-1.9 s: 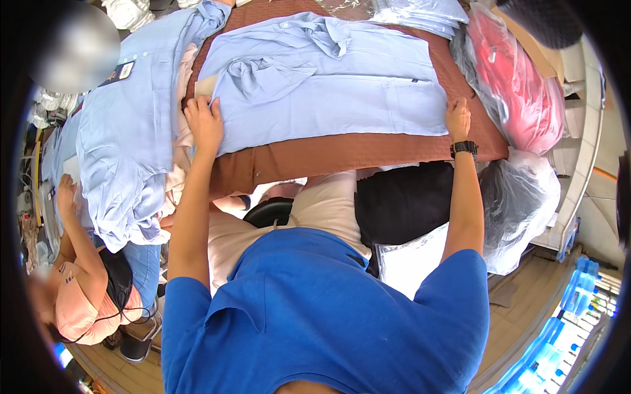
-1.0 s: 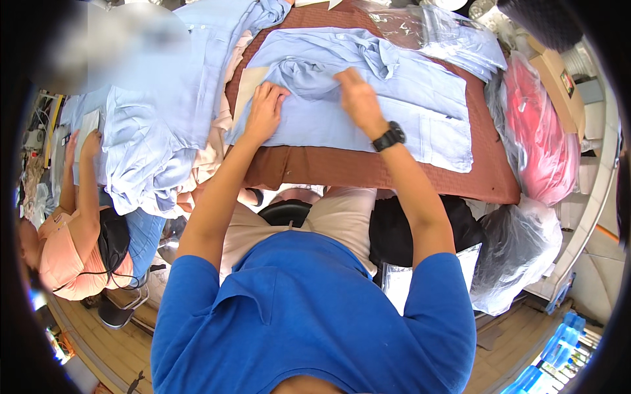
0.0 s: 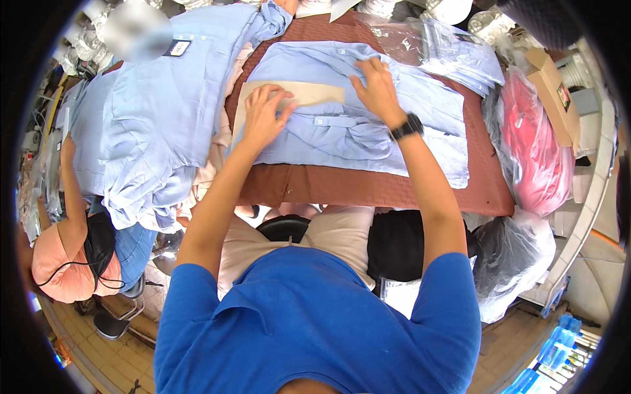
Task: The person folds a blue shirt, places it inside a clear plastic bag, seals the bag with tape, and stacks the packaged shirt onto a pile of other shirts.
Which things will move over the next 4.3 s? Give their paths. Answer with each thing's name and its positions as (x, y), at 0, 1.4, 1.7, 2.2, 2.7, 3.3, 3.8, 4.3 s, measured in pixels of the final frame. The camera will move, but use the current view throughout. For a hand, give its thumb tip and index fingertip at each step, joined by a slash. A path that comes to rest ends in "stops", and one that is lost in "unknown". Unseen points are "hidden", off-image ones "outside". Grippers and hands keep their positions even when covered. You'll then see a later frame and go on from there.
light blue shirt: (350, 110) (350, 118) (348, 119) (347, 118) (346, 130) (351, 129) stops
left hand: (295, 108)/(292, 97) (286, 100)/(291, 90) (277, 99)/(280, 82) (274, 101)/(286, 91) (261, 98)/(265, 90) (255, 95)/(257, 91) (249, 93)/(254, 91) (253, 83)/(252, 78)
right hand: (353, 76)/(356, 65) (347, 76)/(353, 66) (352, 66)/(350, 64) (341, 66)/(350, 55) (331, 140)/(326, 121) (462, 112)/(460, 107) (470, 138)/(476, 137) (468, 119)/(472, 122)

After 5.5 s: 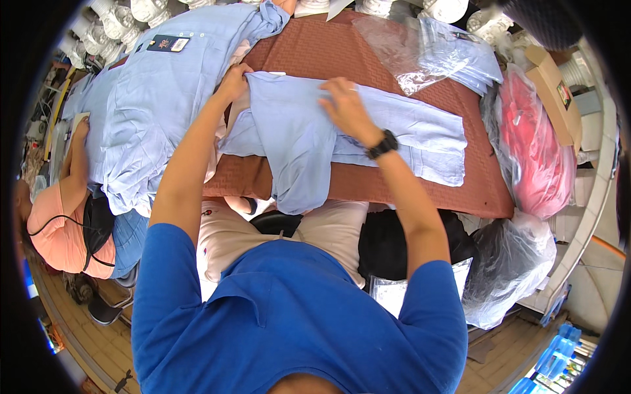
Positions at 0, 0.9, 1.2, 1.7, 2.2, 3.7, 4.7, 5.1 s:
left hand: (240, 78)/(251, 69) (242, 75)/(248, 73) (248, 67)/(257, 63) (254, 77)/(255, 75) (253, 81)/(253, 70) (282, 95)/(282, 76) (286, 101)/(285, 80) (289, 101)/(289, 79)
right hand: (324, 100)/(323, 87) (250, 78)/(256, 69) (254, 72)/(264, 61) (287, 86)/(298, 81) (260, 108)/(269, 90) (463, 133)/(472, 137) (454, 129)/(463, 118) (434, 126)/(448, 116)

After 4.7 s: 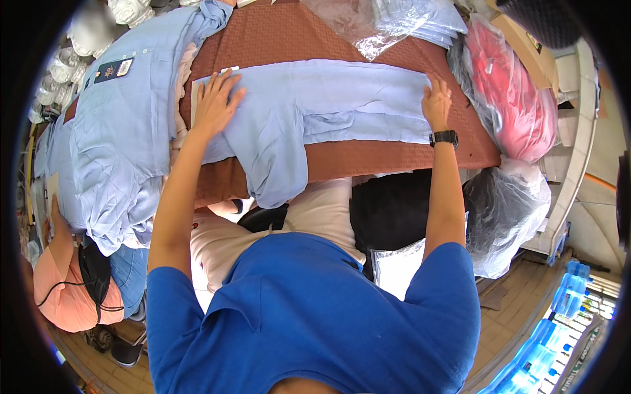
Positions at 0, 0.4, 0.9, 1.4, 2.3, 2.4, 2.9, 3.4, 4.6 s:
left hand: (244, 94)/(240, 73) (247, 93)/(244, 70) (263, 111)/(274, 100) (246, 87)/(259, 86) (254, 86)/(250, 81) (254, 82)/(251, 76) (319, 112)/(320, 83) (358, 113)/(372, 93) (390, 131)/(396, 108)
right hand: (425, 87)/(432, 74) (404, 87)/(416, 74) (286, 197)/(268, 192) (337, 126)/(339, 127) (361, 49)/(375, 41) (363, 86)/(373, 73) (327, 90)/(337, 71) (436, 106)/(448, 110) (419, 110)/(430, 112)

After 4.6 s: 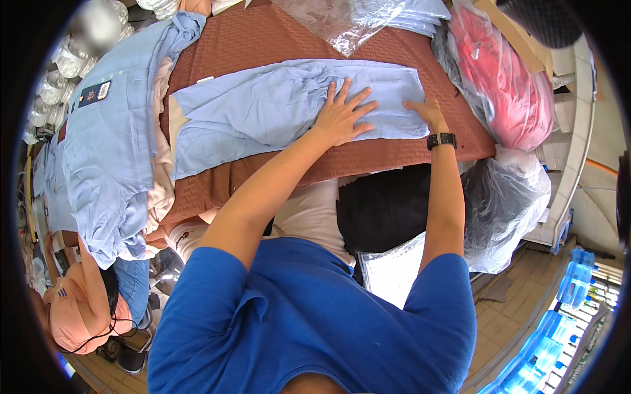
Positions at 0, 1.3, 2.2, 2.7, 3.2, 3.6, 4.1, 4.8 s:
light blue shirt: (296, 104) (299, 105) (297, 103) (283, 107) (274, 108) (269, 106) (228, 123) (218, 118)
left hand: (372, 127)/(378, 103) (372, 125)/(377, 109) (368, 123)/(370, 98) (334, 55)/(323, 63) (331, 88)/(326, 57) (344, 104)/(334, 78) (238, 42)/(272, 51) (179, 117)/(167, 111)
right hand: (404, 103)/(417, 103) (407, 118)/(405, 96) (405, 108)/(427, 114) (351, 93)/(365, 73) (376, 100)/(384, 97) (357, 96)/(368, 97) (255, 65)/(267, 52) (249, 97)/(269, 80)

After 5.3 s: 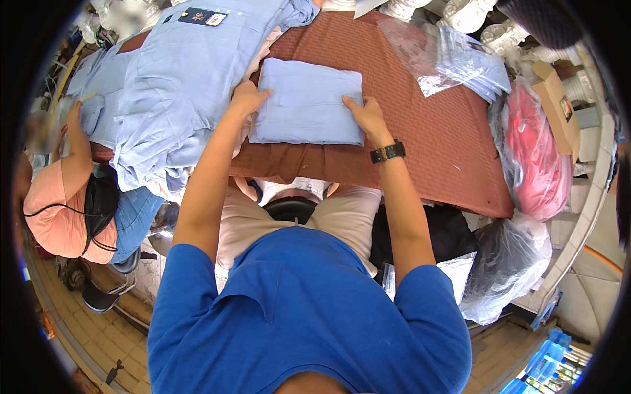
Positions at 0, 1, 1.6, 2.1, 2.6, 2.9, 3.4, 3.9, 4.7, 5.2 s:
light blue shirt: (308, 102) (312, 93) (346, 99) stops
left hand: (273, 94)/(253, 92) (275, 106)/(263, 94) (295, 133)/(312, 123) (315, 138)/(324, 127) (332, 130)/(338, 125) (334, 145)/(338, 136) (290, 138)/(295, 126) (293, 136)/(295, 129) (310, 139)/(308, 133) (300, 120)/(289, 111)
right hand: (345, 96)/(365, 99) (305, 49)/(305, 44) (384, 152)/(371, 140) (357, 138)/(360, 128) (329, 91)/(342, 86) (351, 91)/(367, 88) (369, 154)/(375, 142) (369, 155)/(372, 146) (370, 155)/(371, 149) (372, 135)/(382, 141)

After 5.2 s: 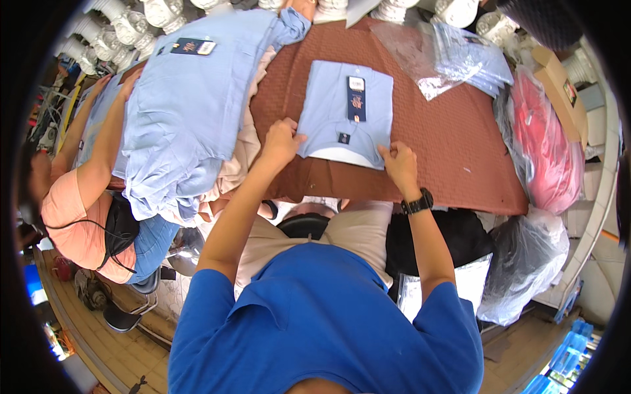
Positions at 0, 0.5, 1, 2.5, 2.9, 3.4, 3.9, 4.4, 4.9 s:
light blue shirt: (347, 114) (351, 109) (346, 123) (351, 123) (351, 124) (348, 128) stops
clear plastic bag: (426, 57) (426, 57) (426, 57) (435, 58) (447, 57) (402, 65) (330, 69) (334, 113) (351, 86)
left hand: (306, 137)/(295, 129) (320, 130)/(311, 126) (311, 155)/(300, 127) (365, 133)/(364, 106) (365, 132)/(361, 108) (429, 27)/(427, 21) outside outside (266, 30)/(269, 14)
right hand: (380, 147)/(390, 151) (389, 143)/(394, 149) (385, 160)/(389, 160) (475, 66)/(482, 53) (484, 41)/(485, 39) (443, 17)/outside (404, 60)/(387, 41) (412, 68)/(400, 58) (409, 63)/(409, 64)

